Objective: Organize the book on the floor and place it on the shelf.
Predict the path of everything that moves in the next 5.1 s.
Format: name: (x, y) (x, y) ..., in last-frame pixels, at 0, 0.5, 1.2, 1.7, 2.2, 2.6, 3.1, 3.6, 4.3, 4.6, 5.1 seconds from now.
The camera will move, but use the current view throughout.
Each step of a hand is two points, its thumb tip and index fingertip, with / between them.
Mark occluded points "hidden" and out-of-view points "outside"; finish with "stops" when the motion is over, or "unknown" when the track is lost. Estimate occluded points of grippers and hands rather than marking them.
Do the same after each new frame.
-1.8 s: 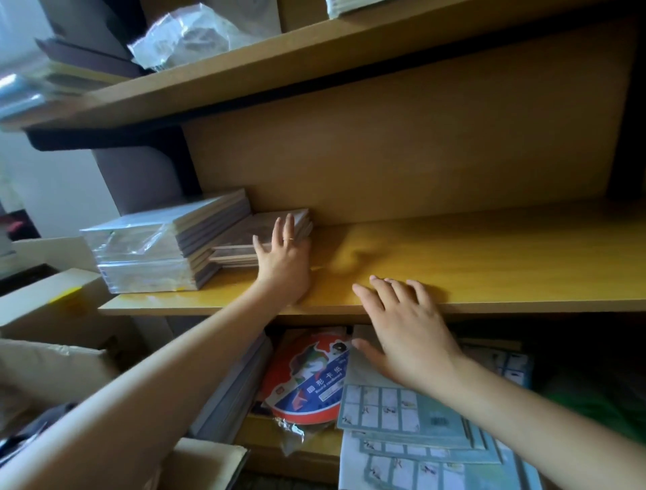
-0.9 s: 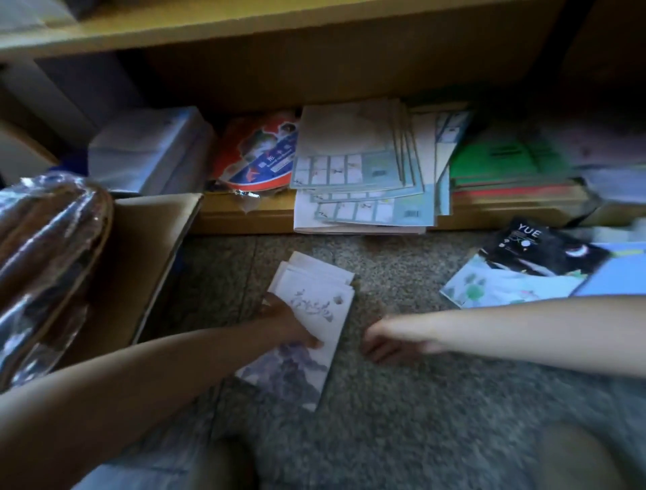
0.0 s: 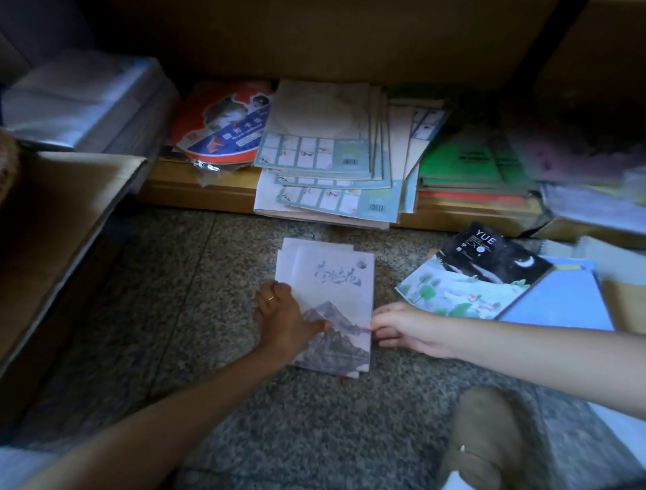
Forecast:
white book with purple mountain cover: (331, 311) (355, 322) (313, 238) (280, 208) (311, 242) (279, 223) (287, 164) hidden hidden hidden hidden
white book with purple mountain cover: hidden (303, 268) (323, 338) (389, 294) (395, 250) (349, 203) (357, 194) (301, 91) outside outside outside
left hand: (331, 322)/(286, 287) (350, 326)/(322, 305) (297, 230)/(296, 206) (260, 198)/(258, 172) (306, 205)/(320, 201) (272, 164)/(304, 165) (343, 191)/(325, 157) (218, 41)/(251, 61) outside outside outside
right hand: (364, 326)/(360, 321) (375, 329)/(374, 309) (349, 322)/(351, 322) (424, 276)/(417, 288) (468, 215)/(439, 242) (400, 172)/(394, 181) (403, 180)/(415, 160) (333, 135)/(344, 92) outside outside outside

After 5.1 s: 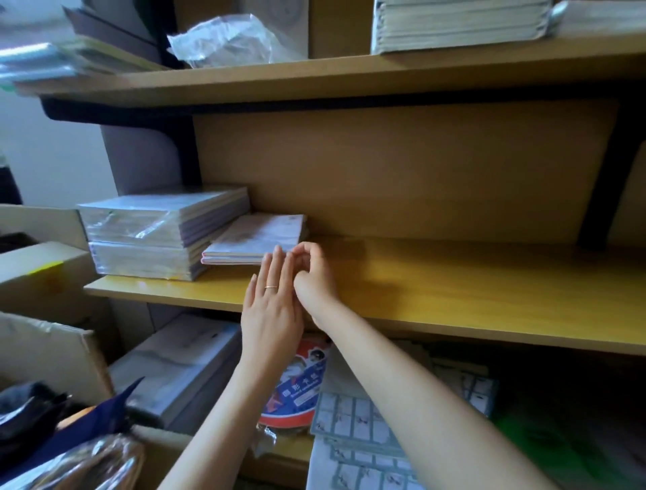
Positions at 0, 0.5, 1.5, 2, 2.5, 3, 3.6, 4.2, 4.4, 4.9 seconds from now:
white book with purple mountain cover: (257, 237) (262, 225) stops
left hand: (293, 290)/(288, 255) (290, 263)/(270, 229) outside outside outside outside outside outside outside outside
right hand: (299, 273)/(287, 249) (308, 286)/(283, 261) outside outside outside outside outside outside outside outside

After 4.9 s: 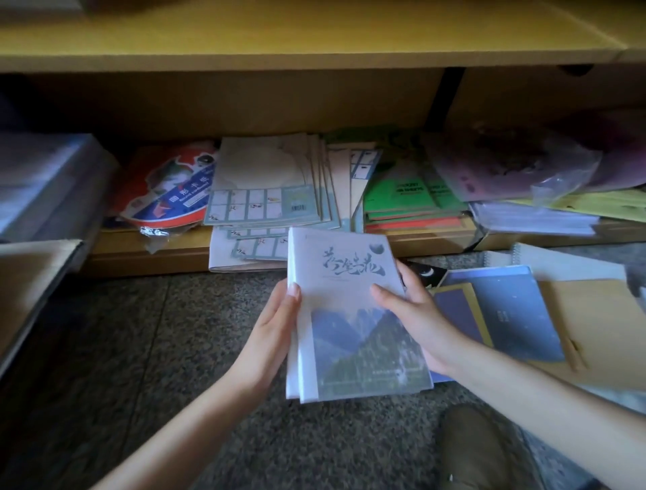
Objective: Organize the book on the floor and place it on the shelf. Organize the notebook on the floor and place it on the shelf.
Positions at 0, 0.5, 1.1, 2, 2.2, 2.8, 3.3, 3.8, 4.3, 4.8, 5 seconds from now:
white book with green mountain cover: (358, 313) (382, 279) (246, 98) outside outside outside outside outside hidden hidden hidden
white book with green mountain cover: (293, 338) (317, 243) (143, 77) hidden hidden hidden hidden hidden hidden hidden hidden
small notebook with green lotus leaves: (409, 317) (409, 317) (409, 317) (409, 317) (409, 317) (409, 317) (409, 317) (409, 317) (409, 317) (384, 321) (386, 320)
left hand: (304, 287)/(320, 283) (360, 312)/(359, 271) (197, 145)/(187, 87) outside outside outside outside (227, 39)/(232, 36) (356, 287)/(349, 290) (365, 329)/(364, 309) (365, 332)/(363, 317)
right hand: (369, 284)/(377, 256) (425, 250)/(428, 224) (299, 130)/(312, 47) outside outside outside (146, 13)/(121, 11) (282, 117)/(275, 139) (473, 295)/(461, 305) (407, 356)/(384, 299) (417, 328)/(395, 319)

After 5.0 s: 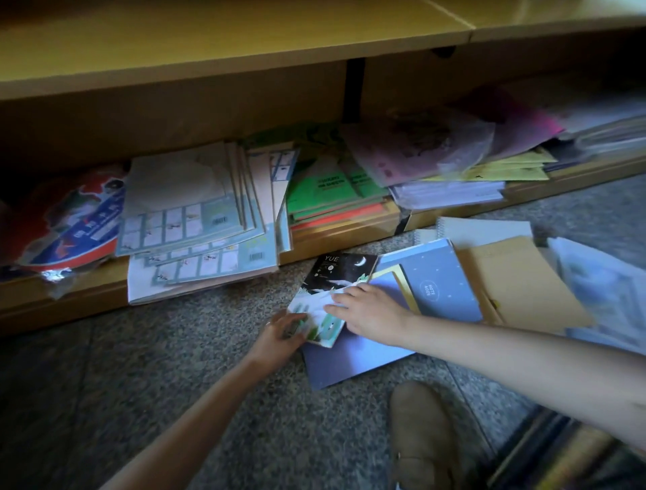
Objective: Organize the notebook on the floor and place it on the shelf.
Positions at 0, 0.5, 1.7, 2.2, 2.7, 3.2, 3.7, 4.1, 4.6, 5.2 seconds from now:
small notebook with green lotus leaves: (317, 317) (339, 342) (169, 414) stops
black YUE notebook: (340, 273) (374, 300) (289, 455) stops
pile of purple and blue notebooks: (404, 308) (402, 308) (280, 352) (248, 338) stops
tan notebook with pink-haired anime girl: (525, 283) (525, 283) (399, 301) (397, 301) (424, 261) (403, 298) (381, 327) (293, 152) (157, 80) (99, 55)
left hand: (306, 332)/(304, 317) (330, 362)/(315, 318) (342, 359)/(327, 312) (371, 374)/(351, 308) (363, 358)/(346, 298) (303, 276)/(302, 280) (351, 325)/(347, 319) (249, 183)/(244, 180) (51, 46)/(50, 58) (43, 52)/(57, 14)
right hand: (352, 318)/(333, 312) (411, 262)/(446, 231) (379, 335)/(362, 299) (431, 290)/(444, 284) (476, 246)/(461, 228) (460, 256)/(447, 234) (422, 254)/(416, 242) (401, 167)/(385, 170) (202, 73)/(188, 62) (94, 37)/outside

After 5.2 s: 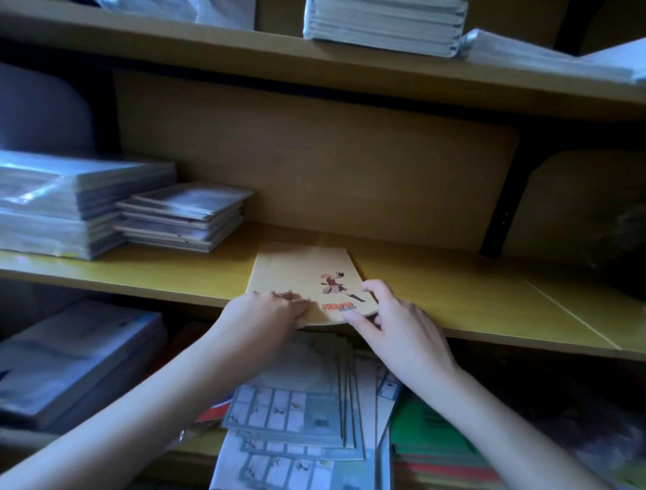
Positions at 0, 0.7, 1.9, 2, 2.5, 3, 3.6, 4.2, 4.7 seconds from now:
tan notebook with pink-haired anime girl: (306, 283) (281, 252) (272, 243) stops
left hand: (306, 305)/(318, 281) (248, 262)/(261, 256) (295, 292)/(301, 275) (328, 339)/(335, 325) outside outside outside outside outside
right hand: (343, 307)/(358, 276) (285, 297)/(293, 274) (301, 330)/(297, 300) (357, 375)/(350, 362) outside outside outside outside outside

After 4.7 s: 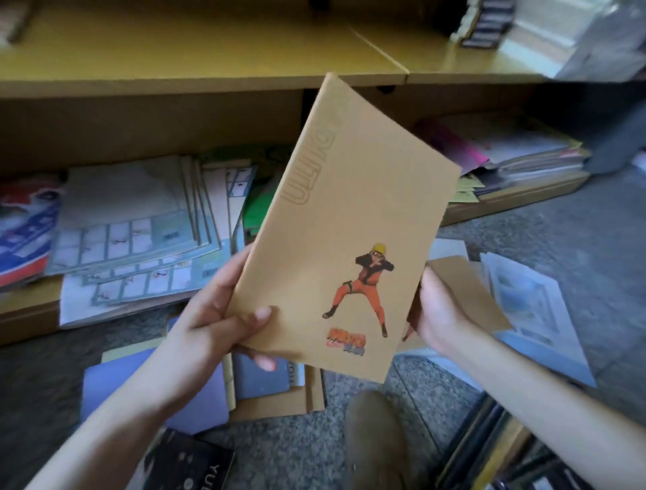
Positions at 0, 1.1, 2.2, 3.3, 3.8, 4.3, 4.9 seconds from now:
tan notebook with orange Naruto figure: (345, 237) outside outside outside hidden hidden hidden
tan notebook with orange Naruto figure: (466, 293) (466, 293) (466, 293) (466, 293) (466, 293) (408, 313) (332, 303)
left hand: (281, 310)/(281, 242) outside outside (257, 249)/(263, 215) (282, 301)/(278, 271) (271, 309)/(267, 273) (283, 299)/(279, 300)
right hand: (399, 254)/(373, 260) (16, 27)/(52, 29) (13, 44)/(14, 8) (352, 342)/(333, 334) (388, 371)/(386, 315) (378, 384)/(377, 325) (367, 319)/(324, 311)

